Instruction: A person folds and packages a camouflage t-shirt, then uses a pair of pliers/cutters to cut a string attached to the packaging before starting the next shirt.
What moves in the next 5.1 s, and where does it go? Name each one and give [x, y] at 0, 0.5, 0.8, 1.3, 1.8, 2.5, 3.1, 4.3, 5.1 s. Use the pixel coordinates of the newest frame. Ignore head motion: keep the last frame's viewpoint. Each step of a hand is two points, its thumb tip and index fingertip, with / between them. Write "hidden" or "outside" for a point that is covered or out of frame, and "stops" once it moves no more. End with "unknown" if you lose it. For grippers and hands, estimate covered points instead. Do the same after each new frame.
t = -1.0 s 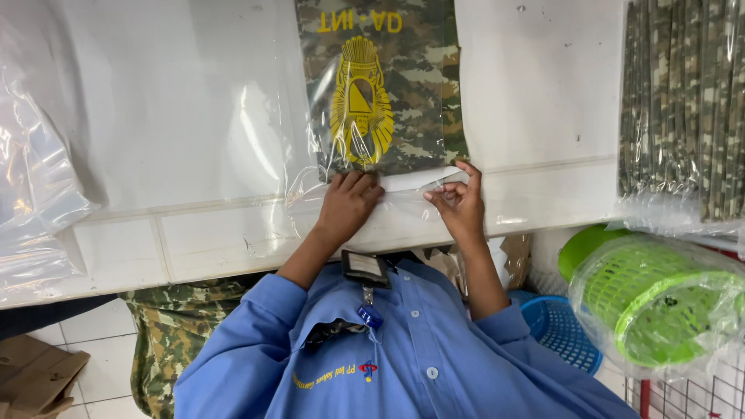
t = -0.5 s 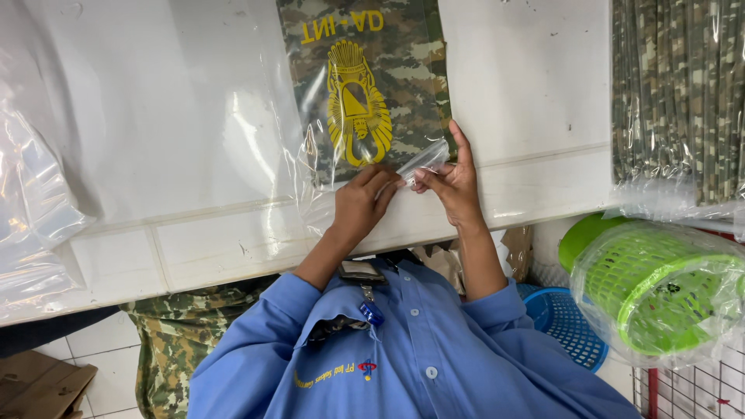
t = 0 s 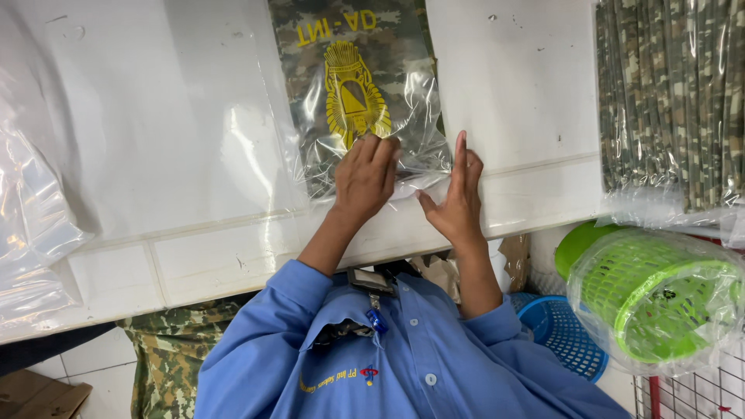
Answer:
folded camouflage t-shirt: [359, 87] [359, 87] [359, 87] [359, 87] [359, 87] [337, 159] [360, 146] [356, 173] [357, 166]
clear plastic bag with yellow emblem: [353, 84] [353, 60] outside outside outside [310, 12] [332, 10] [349, 155] [355, 158]
left hand: [395, 164]/[395, 154] [301, 178]/[289, 168] [287, 41]/[289, 15] [282, 3]/outside [258, 82]/[240, 45] [250, 81]/[250, 83] [272, 79]/[267, 80] [304, 294]/[319, 280] [311, 294]/[320, 282]
right hand: [423, 194]/[469, 139] [448, 151]/[446, 136] [458, 2]/outside outside [414, 130]/[409, 123] [243, 61]/[244, 66] [317, 82]/[298, 82] [454, 253]/[455, 253] [452, 261]/[459, 262]

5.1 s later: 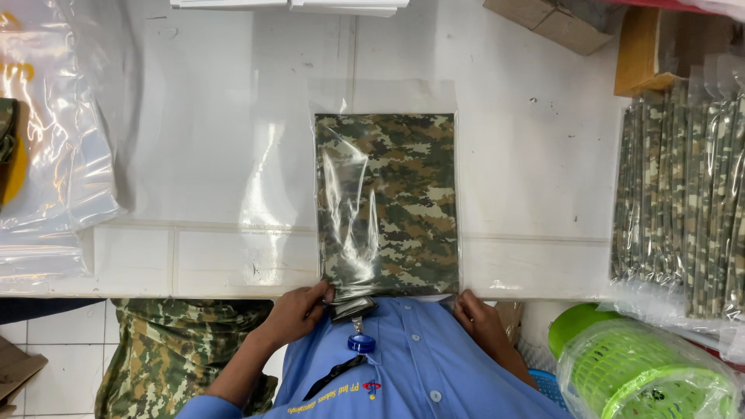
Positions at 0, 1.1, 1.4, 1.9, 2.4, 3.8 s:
folded camouflage t-shirt: [388, 204] [529, 172] outside outside hidden hidden
clear plastic bag with yellow emblem: [387, 196] [529, 172] outside outside hidden hidden
loose camouflage t-shirt: [175, 353] [175, 353] [175, 353] [175, 353] [175, 353] [320, 306]
left hand: [317, 315]/[329, 306] [448, 266]/[446, 239] outside [733, 322]/[728, 284] [327, 356]/[328, 352] outside/[270, 409]
right hand: [457, 313]/[463, 315] [580, 289]/[589, 267] outside outside [342, 325]/[335, 318] [410, 315]/[400, 310]

